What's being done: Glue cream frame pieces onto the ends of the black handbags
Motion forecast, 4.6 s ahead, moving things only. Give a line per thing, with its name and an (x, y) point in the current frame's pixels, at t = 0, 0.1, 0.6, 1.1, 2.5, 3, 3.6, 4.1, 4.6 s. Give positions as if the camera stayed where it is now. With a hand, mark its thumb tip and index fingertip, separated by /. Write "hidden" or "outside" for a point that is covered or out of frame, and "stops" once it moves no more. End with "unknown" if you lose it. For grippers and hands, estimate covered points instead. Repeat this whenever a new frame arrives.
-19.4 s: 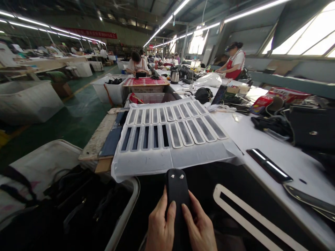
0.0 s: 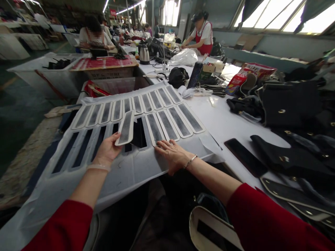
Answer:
cream-edged oblong panel with grey center: (126, 128) (131, 127) (138, 93) (223, 154) outside outside outside outside outside
black handbag with cream lining: (215, 229) (215, 229) (215, 229) (215, 229) outside outside outside outside outside
left hand: (124, 137)/(124, 131) (127, 134)/(127, 129) (137, 106)/(137, 99) outside/(248, 206) (209, 238)/(219, 227) (195, 217)/(192, 204) (190, 206)/(203, 217) (193, 207)/(206, 219) (190, 205)/(200, 208)
right hand: (169, 175)/(155, 149) (168, 175)/(154, 150) (165, 130)/(163, 133) (214, 177)/(225, 132) outside outside/(252, 246) outside/(237, 247) outside/(223, 236) outside/(204, 235)

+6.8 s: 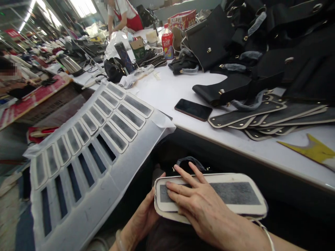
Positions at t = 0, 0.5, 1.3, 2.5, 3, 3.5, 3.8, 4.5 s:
cream-edged oblong panel with grey center: (209, 196) (210, 196) (212, 197) (208, 195) (214, 198) (212, 198) (204, 200) (196, 200)
black handbag with cream lining: (202, 222) (202, 224) (207, 219) hidden (200, 198) (202, 201) (207, 206) (201, 204)
left hand: (154, 187)/(163, 176) (153, 188)/(162, 177) (161, 188)/(164, 175) (218, 202)/(248, 202) (245, 211)/(253, 198) (234, 206)/(263, 204) (235, 212)/(256, 203) (242, 218)/(249, 201)
right hand: (181, 204)/(167, 203) (182, 204)/(166, 202) (178, 212)/(167, 196) unknown

